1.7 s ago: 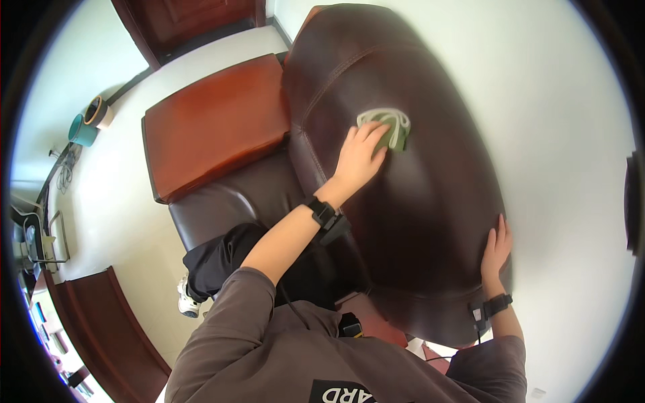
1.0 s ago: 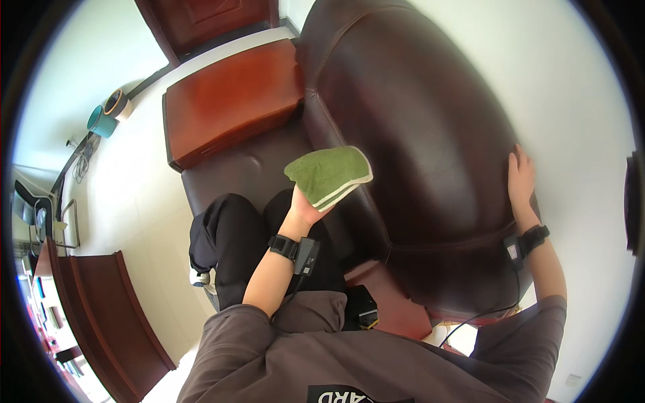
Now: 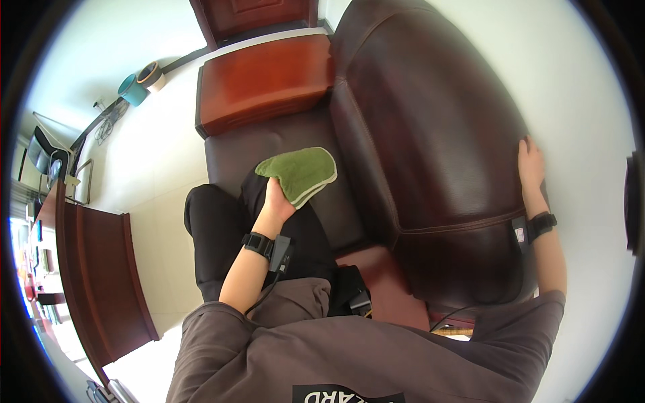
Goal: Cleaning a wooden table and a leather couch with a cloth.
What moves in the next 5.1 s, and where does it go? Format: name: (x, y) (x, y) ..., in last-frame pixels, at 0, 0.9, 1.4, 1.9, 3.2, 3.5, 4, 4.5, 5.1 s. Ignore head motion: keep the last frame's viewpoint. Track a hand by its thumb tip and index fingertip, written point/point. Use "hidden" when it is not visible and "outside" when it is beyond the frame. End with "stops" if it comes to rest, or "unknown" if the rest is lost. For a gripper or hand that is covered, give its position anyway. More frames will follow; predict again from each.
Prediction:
green cloth with white trim: (300, 173) (298, 145) (332, 119) (341, 119) (351, 152) (352, 121) (324, 151) (229, 168) (261, 85)
left hand: (281, 162)/(302, 155) (295, 139)/(308, 140) (338, 115)/(328, 114) (348, 116)/(332, 120) (354, 143)/(356, 157) (351, 119)/(340, 120) (302, 149)/(324, 146) (210, 169)/(228, 158) (278, 106)/(269, 94)
right hand: (520, 139)/(527, 134) (446, 72)/(455, 52) (447, 76)/(452, 53) (453, 74)/(458, 50) (455, 76)/(462, 52) (455, 73)/(461, 49) (454, 70)/(460, 49) (456, 69)/(461, 49) (482, 88)/(481, 64)

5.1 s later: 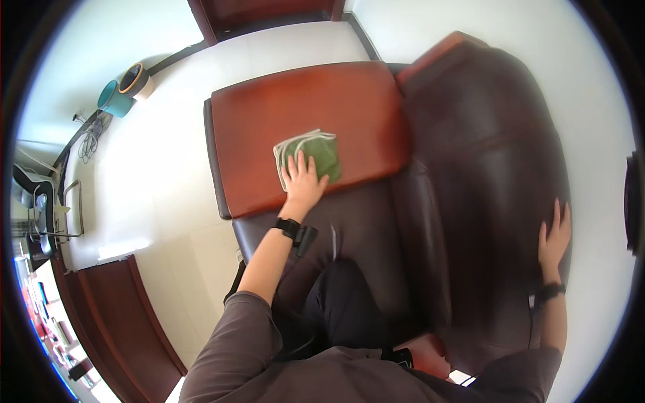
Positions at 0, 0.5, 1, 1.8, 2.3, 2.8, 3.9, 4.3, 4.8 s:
green cloth with white trim: (308, 158) (312, 157) (316, 155) (316, 155) (316, 155) (317, 151) (392, 118) (374, 125) (317, 126)
left hand: (322, 173)/(310, 152) (299, 159)/(293, 153) (303, 155)/(296, 151) (293, 138)/(288, 138) (263, 144)/(259, 138) (241, 170)/(225, 160) (239, 175)/(223, 169) stops
right hand: (547, 221)/(558, 199) (541, 229)/(555, 209) (541, 228)/(554, 206) (547, 214)/(557, 194) (548, 210)/(558, 189) (320, 148)/(333, 131) (396, 111)/(410, 108) (373, 115)/(385, 104) (312, 117)/(319, 97)

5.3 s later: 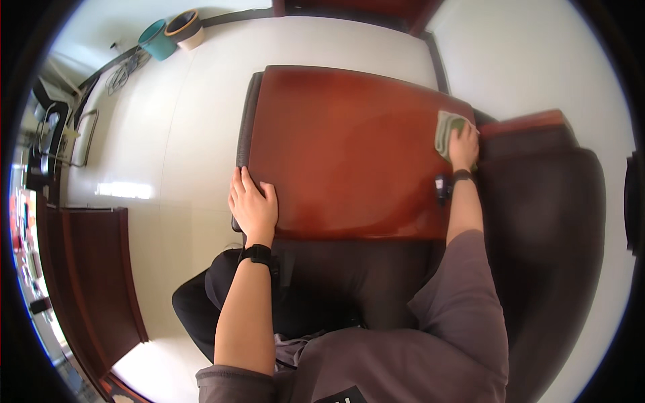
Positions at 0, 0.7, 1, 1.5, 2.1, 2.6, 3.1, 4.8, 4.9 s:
green cloth with white trim: (453, 136) (437, 103) (391, 91) (302, 91) (277, 186) (331, 197) (323, 143) (433, 221) (433, 221)
left hand: (260, 181)/(243, 165) (266, 185)/(246, 169) (270, 180)/(249, 165) (276, 181)/(255, 166) (236, 189)/(239, 184) (253, 191)/(247, 188) (248, 189)/(240, 189) (247, 186)/(237, 181) (248, 185)/(238, 181)
right hand: (455, 126)/(466, 119) (440, 91)/(445, 87) (388, 78)/(395, 67) (290, 86)/(294, 64) (260, 182)/(258, 155) (319, 190)/(318, 165) (315, 138)/(313, 113) (445, 215)/(431, 212) (446, 209)/(432, 199)

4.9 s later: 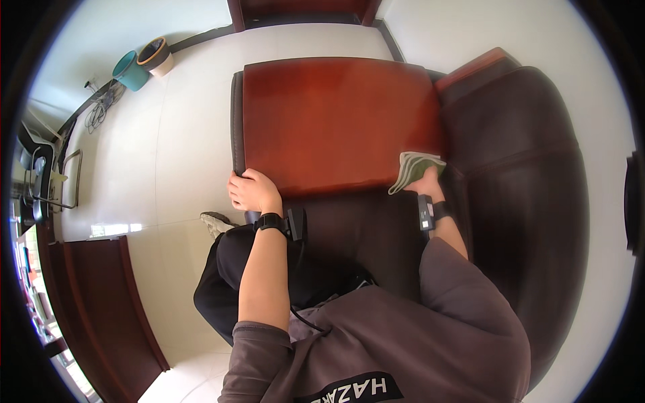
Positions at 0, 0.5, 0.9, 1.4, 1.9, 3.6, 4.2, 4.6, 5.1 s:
green cloth with white trim: (417, 170) (416, 175) (387, 175) (297, 179) (216, 191) (248, 178) (251, 161) (243, 90) (251, 151)
left hand: (242, 171)/(232, 171) (243, 173)/(233, 173) (246, 170)/(234, 170) (178, 227)/(182, 221) (172, 239)/(177, 229) (247, 176)/(250, 169) (260, 158)/(245, 142) (249, 85)/(244, 75) (258, 154)/(247, 137)
right hand: (427, 159)/(412, 154) (432, 165)/(411, 161) (400, 162)/(377, 161) (310, 164)/(302, 185) (223, 163)/(204, 176) (282, 133)/(282, 122) (279, 129)/(275, 111) (276, 137)/(271, 119) (284, 125)/(280, 109)

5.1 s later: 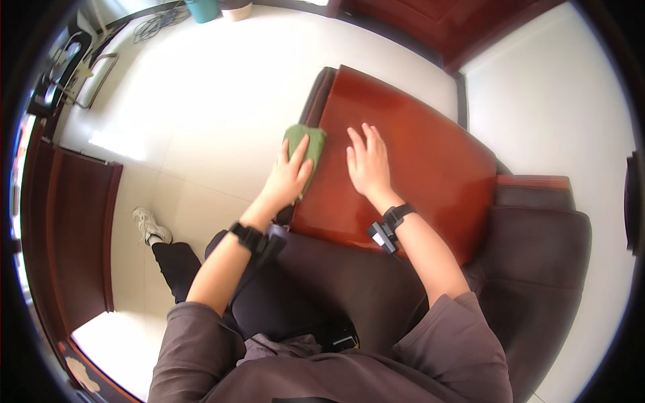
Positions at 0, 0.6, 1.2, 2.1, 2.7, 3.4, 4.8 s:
green cloth with white trim: (302, 154) (300, 179) (312, 131) (333, 115) (305, 166) (301, 185) (377, 83)
left hand: (309, 161)/(305, 137) (318, 196)/(313, 161) (319, 121)/(318, 116) (329, 131)/(345, 122) (312, 171)/(309, 161) (303, 179)/(301, 180) (382, 101)/(399, 83)
right hand: (351, 146)/(354, 127) (366, 151)/(365, 130) (380, 180)/(386, 153) (398, 150)/(401, 128) unknown

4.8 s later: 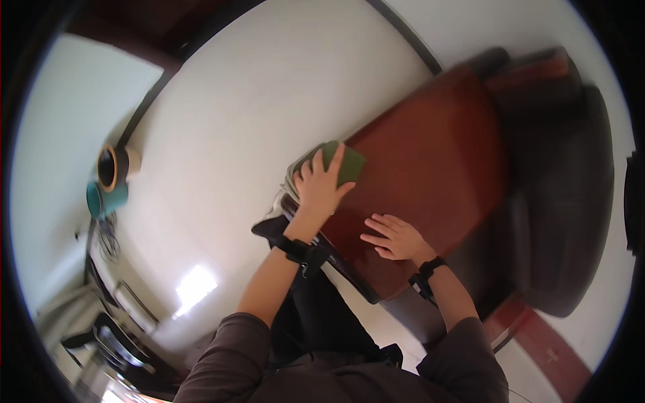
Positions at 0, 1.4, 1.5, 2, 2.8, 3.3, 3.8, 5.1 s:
green cloth with white trim: (328, 169) (432, 100) (434, 87) (449, 86) (444, 92) (512, 51) (547, 83) (456, 92)
left hand: (349, 182)/(343, 144) (450, 101)/(426, 91) (455, 91)/(434, 84) (464, 93)/(450, 71) (444, 109)/(455, 93) (511, 44)/(511, 57) (552, 95)/(560, 93) (461, 78)/(460, 95)
right hand: (379, 244)/(364, 232) (362, 253)/(354, 236) (417, 206)/(423, 183) (590, 146)/(596, 149) (587, 145)/(589, 149) (576, 148)/(584, 143) (575, 143)/(585, 137) (579, 149)/(588, 138)

